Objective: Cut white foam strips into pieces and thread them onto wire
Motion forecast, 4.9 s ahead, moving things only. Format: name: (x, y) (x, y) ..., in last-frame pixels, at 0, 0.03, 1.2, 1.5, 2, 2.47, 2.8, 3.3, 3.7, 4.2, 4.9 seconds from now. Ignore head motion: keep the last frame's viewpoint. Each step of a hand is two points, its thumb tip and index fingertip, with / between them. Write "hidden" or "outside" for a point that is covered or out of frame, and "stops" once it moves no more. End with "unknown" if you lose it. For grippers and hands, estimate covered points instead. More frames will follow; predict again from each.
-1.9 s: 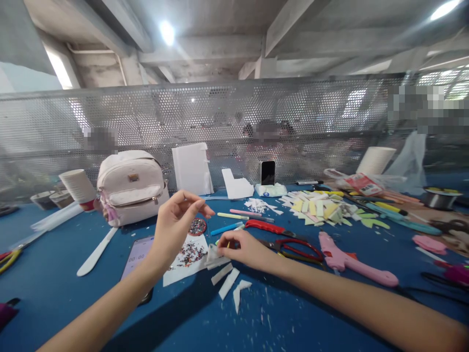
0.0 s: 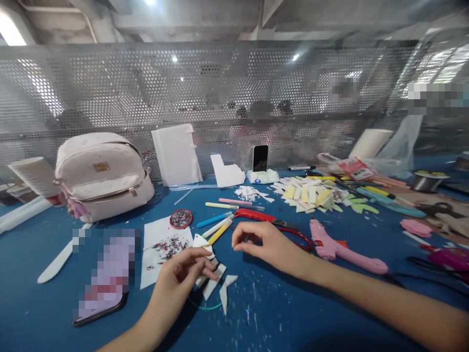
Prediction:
thin green wire: (205, 308) (206, 309) (214, 308) (216, 312) stops
left hand: (209, 256)/(211, 256) (209, 256)/(211, 257) (221, 266)/(226, 271) (220, 268)/(226, 274) stops
right hand: (233, 245)/(235, 249) (232, 245)/(235, 248) (235, 268)/(234, 264) (238, 269)/(236, 264) (238, 267)/(235, 259) (234, 266)/(235, 263) stops

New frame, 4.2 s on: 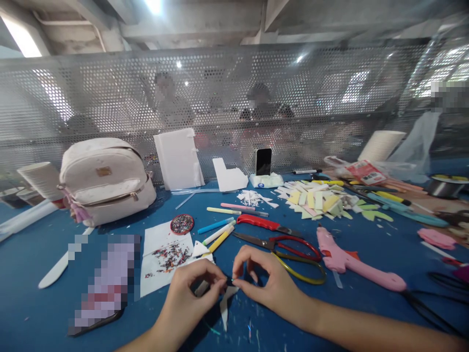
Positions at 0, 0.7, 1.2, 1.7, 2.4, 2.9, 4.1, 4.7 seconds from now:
thin green wire: (215, 330) (215, 330) (214, 330) (214, 331) (212, 331) (210, 333) (200, 326) (200, 330)
left hand: (220, 279)/(225, 287) (220, 280)/(225, 288) (220, 280)/(225, 288) (222, 281)/(227, 289) (227, 281)/(229, 288) (227, 281)/(230, 288) (217, 271)/(224, 282) (215, 270)/(220, 283)
right hand: (235, 279)/(234, 275) (234, 280)/(234, 278) (233, 278)/(234, 276) (232, 280)/(232, 276) (231, 282)/(231, 279) (232, 278)/(233, 277) (230, 288)/(234, 281) (237, 300)/(238, 304)

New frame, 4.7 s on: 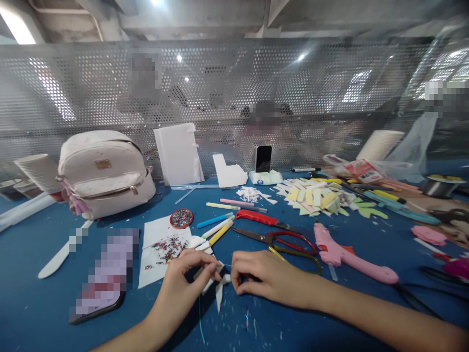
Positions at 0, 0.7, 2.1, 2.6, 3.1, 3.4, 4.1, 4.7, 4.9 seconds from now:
thin green wire: (200, 318) (200, 319) (200, 318) (200, 318) (199, 318) (199, 318) (200, 326) (194, 334) (193, 334)
left hand: (216, 261)/(220, 274) (215, 264)/(221, 276) (216, 265)/(221, 279) (216, 265)/(221, 279) (216, 263)/(220, 278) (215, 264)/(221, 278) (218, 269)/(225, 282) (229, 282)/(230, 285) (224, 278)/(229, 285)
right hand: (236, 291)/(238, 294) (232, 269)/(236, 261) (233, 268)/(236, 267) (233, 267)/(237, 269) (231, 269)/(236, 269) (231, 269)/(236, 269) (232, 268)/(236, 274) (227, 283)/(225, 284) (233, 275)/(228, 277)

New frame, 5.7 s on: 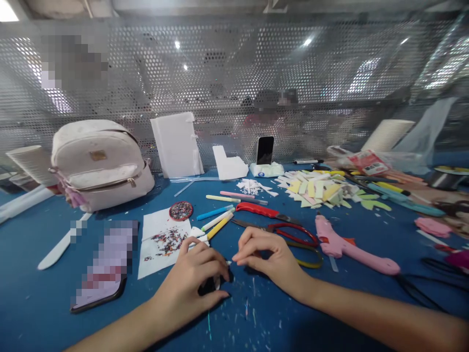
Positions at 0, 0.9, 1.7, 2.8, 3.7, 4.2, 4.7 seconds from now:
thin green wire: (209, 321) (197, 310) (199, 308) (200, 317) (199, 322) stops
left hand: (230, 291)/(232, 284) (212, 254)/(217, 263) (211, 253)/(217, 262) (216, 263)/(222, 272) (216, 264)/(224, 273) (217, 263)/(224, 272) (218, 265)/(227, 275)
right hand: (235, 259)/(234, 261) (229, 294)/(230, 286) (237, 256)/(238, 263) (235, 269)/(240, 260) (235, 271)/(241, 265) stops

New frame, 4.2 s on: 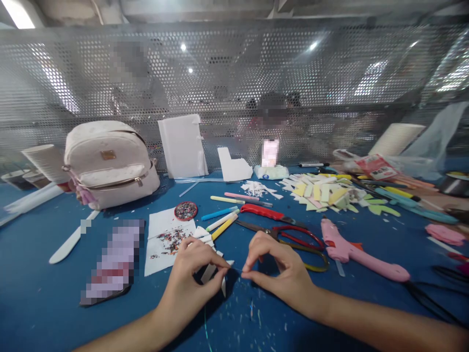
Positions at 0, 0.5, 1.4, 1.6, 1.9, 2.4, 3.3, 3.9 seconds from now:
thin green wire: (205, 321) (205, 323) (201, 333) (200, 333) (203, 323) stops
left hand: (223, 263)/(230, 272) (225, 265)/(233, 275) (234, 270)/(242, 273) (231, 266)/(237, 275) (221, 256)/(222, 266) (223, 257)/(225, 266) (220, 262)/(224, 270) (218, 266)/(225, 277)
right hand: (241, 271)/(248, 268) (239, 269)/(246, 267) (240, 268)/(241, 264) (241, 267)/(239, 258) (231, 312)/(231, 306) (231, 318)/(234, 323) (244, 257)/(246, 264) (239, 269)/(243, 265)

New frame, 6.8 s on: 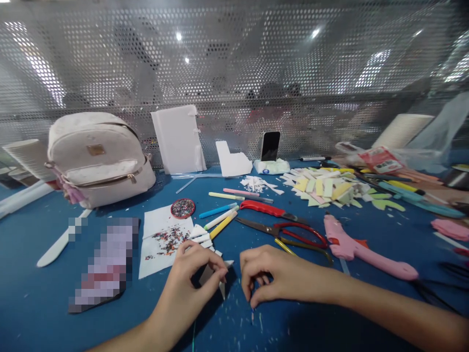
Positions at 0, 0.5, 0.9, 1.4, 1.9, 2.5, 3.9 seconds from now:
thin green wire: (194, 332) (194, 335) (194, 335) (194, 336) (194, 335) (195, 339) (195, 343)
left hand: (220, 264)/(223, 277) (220, 264)/(223, 277) (219, 265)/(223, 278) (221, 265)/(224, 276) (220, 265)/(224, 277) (218, 272)/(223, 283) (220, 276)/(224, 286)
right hand: (246, 313)/(249, 306) (248, 309)/(248, 314) (247, 319)/(252, 317) (247, 318)/(250, 314) (244, 274)/(246, 280) (243, 263)/(245, 268) (240, 267)/(241, 258)

